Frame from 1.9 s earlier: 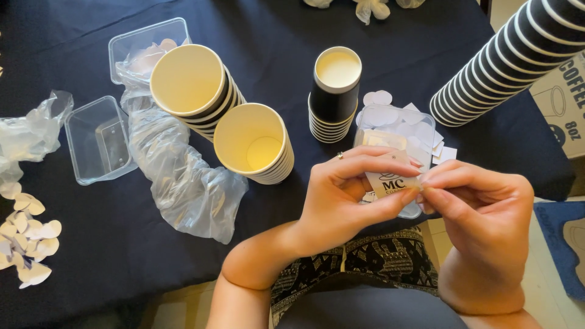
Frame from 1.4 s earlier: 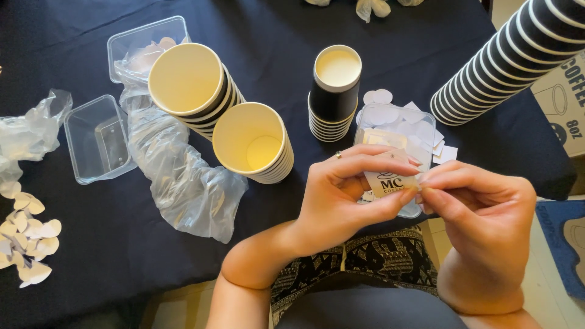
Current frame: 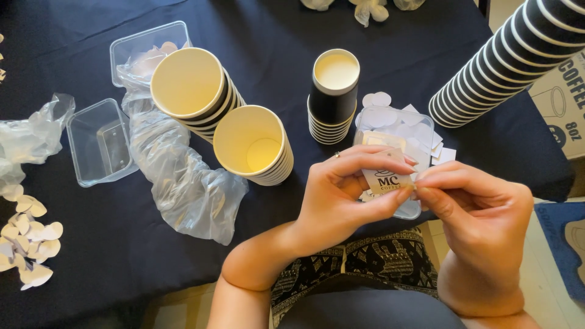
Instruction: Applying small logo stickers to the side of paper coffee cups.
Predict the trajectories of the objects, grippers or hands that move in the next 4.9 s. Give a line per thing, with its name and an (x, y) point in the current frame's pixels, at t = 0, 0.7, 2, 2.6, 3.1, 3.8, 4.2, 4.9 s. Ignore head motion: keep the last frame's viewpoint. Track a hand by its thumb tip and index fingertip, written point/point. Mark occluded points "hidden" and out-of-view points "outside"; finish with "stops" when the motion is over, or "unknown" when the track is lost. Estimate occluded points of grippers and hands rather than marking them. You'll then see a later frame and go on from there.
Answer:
black paper coffee cup: (335, 86) (335, 86) (335, 86) (335, 86) (332, 81) (425, 115) (400, 127) (404, 141)
white MC logo sticker: (388, 176) (414, 172) (398, 113) (444, 52) outside (532, 232) (468, 173) (415, 152)
white sticker backing paper: hidden (431, 161) (419, 148) hidden hidden hidden hidden hidden
left hand: (410, 193)/(408, 172) (419, 191)/(422, 166) (388, 156)/(394, 140) (376, 110)/(335, 79) (358, 109)/(314, 79) (379, 141)/(382, 95) (387, 129)/(399, 109) (383, 134)/(392, 94)
right hand: (419, 189)/(421, 188) (429, 176)/(431, 177) (453, 135)/(442, 130) (463, 63)/(470, 64) (311, 83)/(360, 11) (394, 159)/(513, 221) (456, 197)/(480, 174) (438, 130)/(444, 134)

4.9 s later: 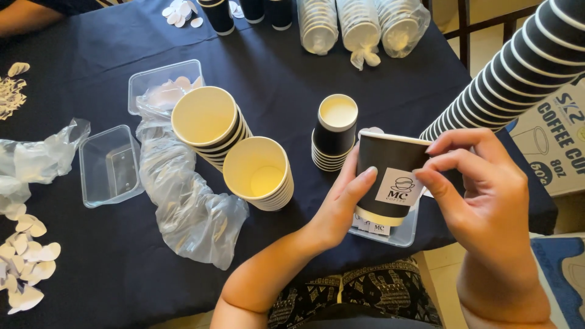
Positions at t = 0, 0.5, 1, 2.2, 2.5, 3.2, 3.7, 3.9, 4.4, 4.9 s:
left hand: (372, 169)/(380, 135) (381, 182)/(373, 134) (397, 193)/(378, 133) (415, 226)/(374, 131) (406, 215)/(377, 131) (413, 235)/(382, 133) (409, 226)/(382, 133) (406, 207)/(381, 135) (396, 191)/(381, 138) (374, 170)/(376, 134)
right hand: (419, 168)/(425, 172) (413, 168)/(424, 171) (413, 162)/(426, 169) (426, 168)/(432, 182) (424, 169)/(430, 184) (423, 176)/(431, 179) (418, 173)/(429, 175) (417, 171)/(429, 174) (410, 175)/(428, 170) (414, 172)/(448, 147)

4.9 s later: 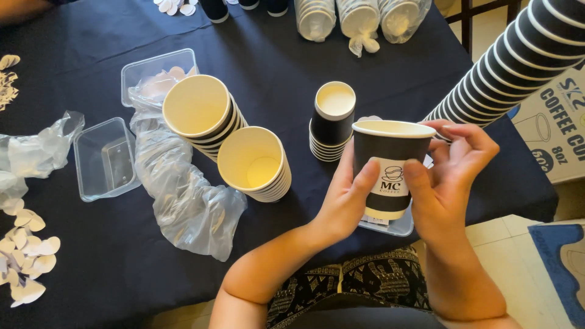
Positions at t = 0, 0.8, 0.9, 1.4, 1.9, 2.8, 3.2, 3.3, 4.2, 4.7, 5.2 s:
black paper coffee cup: (390, 168) (222, 138) (223, 132) (232, 140) (197, 127) (240, 137) (249, 160) stops
white MC logo sticker: (391, 178) (286, 146) (270, 141) (259, 171) (230, 150) (269, 164) hidden hidden hidden hidden hidden
white MC logo sticker: hidden hidden hidden hidden (388, 161) (433, 163) (427, 162) (414, 169) (383, 179) stops
left hand: (374, 160)/(375, 123) (279, 159)/(131, 143) (264, 154)/(133, 116) (242, 167)/(183, 109) (206, 145)/(120, 103) (264, 163)/(195, 135) (306, 193)/(275, 167) (386, 201)/(380, 183) (396, 196)/(395, 180) (397, 198)/(394, 175) (397, 198)/(396, 174)
right hand: (414, 161)/(450, 135) (400, 157)/(403, 154) (382, 175)/(385, 164) (370, 199)/(375, 184) (386, 167)/(385, 168) (441, 161)/(445, 152) (444, 166)/(446, 152) (426, 175)/(432, 164) (409, 194)/(409, 190) stops

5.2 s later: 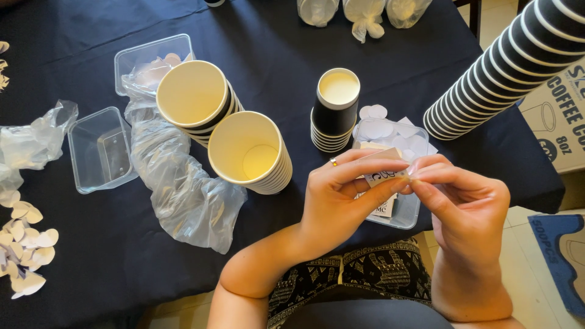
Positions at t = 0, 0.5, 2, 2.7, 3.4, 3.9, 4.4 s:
black paper coffee cup: (336, 101) (336, 101) (336, 101) (336, 101) (336, 101) (336, 101) (336, 88)
white MC logo sticker: (385, 170) (384, 170) (402, 179) (391, 138) (422, 192) (343, 31) (339, 24)
white sticker backing paper: hidden hidden (425, 170) (450, 138) hidden hidden hidden
left hand: (403, 188)/(402, 164) (401, 189)/(402, 166) (411, 192)/(415, 179) (367, 148)/(369, 137) (403, 199)/(403, 141) (356, 127)/(301, 89) (352, 127)/(316, 93)
right hand: (414, 185)/(412, 183) (412, 184)/(413, 184) (418, 182)/(420, 184) (457, 142)/(461, 142) (429, 179)/(429, 184) (313, 108)/(349, 38) (321, 99)/(349, 27)

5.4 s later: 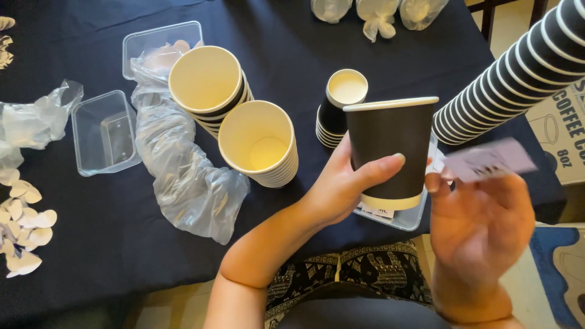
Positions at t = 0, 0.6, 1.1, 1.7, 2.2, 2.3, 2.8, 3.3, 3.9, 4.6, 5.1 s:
black paper coffee cup: (391, 152) (395, 148) (388, 165) (393, 152) (413, 145) (411, 151) (415, 157) (413, 158) (411, 161) (403, 159) (291, 162)
white MC logo sticker: (489, 161) (480, 170) (470, 149) (468, 150) (444, 164) (427, 167) (422, 175) (422, 176) (416, 182) (403, 186) hidden
left hand: (398, 162)/(402, 128) (395, 178)/(396, 138) (365, 217)/(396, 153) (376, 194)/(397, 135) (401, 163)/(402, 119) (397, 165)/(398, 116) (390, 176)/(402, 117) (403, 173)/(401, 122) (396, 176)/(386, 122) (395, 189)/(376, 116) (351, 202)/(314, 134)
right hand: (502, 206)/(484, 169) (474, 177)/(471, 172) (449, 151)/(461, 131) (488, 149)/(495, 156) (467, 169)/(464, 181) (450, 170)/(445, 168) (446, 180)/(441, 183) (441, 180)/(449, 195) (427, 190)/(451, 188) (412, 210)/(420, 143) (384, 178)/(388, 169)

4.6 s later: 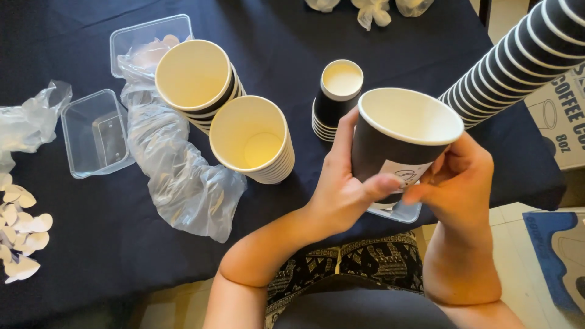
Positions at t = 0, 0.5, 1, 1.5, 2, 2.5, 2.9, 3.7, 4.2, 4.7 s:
black paper coffee cup: (402, 148) (288, 154) (220, 119) (249, 131) stops
white MC logo sticker: hidden hidden (382, 150) (405, 159) (415, 159) (408, 161) (400, 163) (401, 165) (400, 165) (420, 178)
left hand: (396, 179)/(374, 104) (350, 194)/(311, 124) (282, 135)/(121, 94) (328, 187)/(255, 156) (411, 179)/(416, 163) (412, 175)/(416, 166) (416, 190)/(421, 172) (414, 193)/(418, 172) (413, 192)/(417, 171) (425, 201)/(432, 168)
right hand: (413, 200)/(420, 131) (384, 168)/(387, 160) (382, 163)/(388, 162) (421, 164)/(418, 134) (433, 167)/(442, 161) (427, 175)/(428, 168) (426, 182)/(425, 177) (423, 185)/(425, 185) (423, 184)/(424, 184) (436, 176)/(436, 184)

